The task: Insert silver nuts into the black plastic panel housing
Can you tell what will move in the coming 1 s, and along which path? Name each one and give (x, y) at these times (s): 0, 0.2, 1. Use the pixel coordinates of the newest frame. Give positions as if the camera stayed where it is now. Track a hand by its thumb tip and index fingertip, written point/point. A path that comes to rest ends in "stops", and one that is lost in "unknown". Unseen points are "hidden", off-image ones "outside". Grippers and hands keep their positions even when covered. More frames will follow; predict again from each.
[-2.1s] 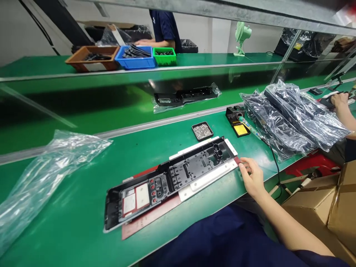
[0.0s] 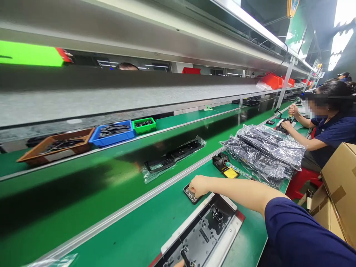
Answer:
right hand: (196, 197)/(197, 192) (198, 196)/(197, 192) (185, 212)/(192, 205)

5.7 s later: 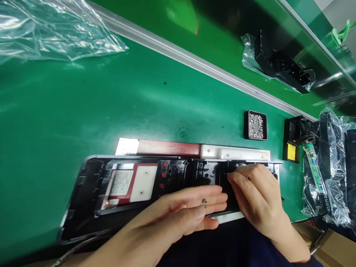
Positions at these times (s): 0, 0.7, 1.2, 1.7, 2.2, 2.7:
small silver nut: hidden hidden (207, 205) (218, 203) (228, 203) (227, 200)
right hand: (235, 179)/(230, 176) (241, 191)/(233, 181) (220, 214)/(213, 209) (199, 231)/(213, 191) (236, 204)/(231, 202) (238, 208)/(229, 203)

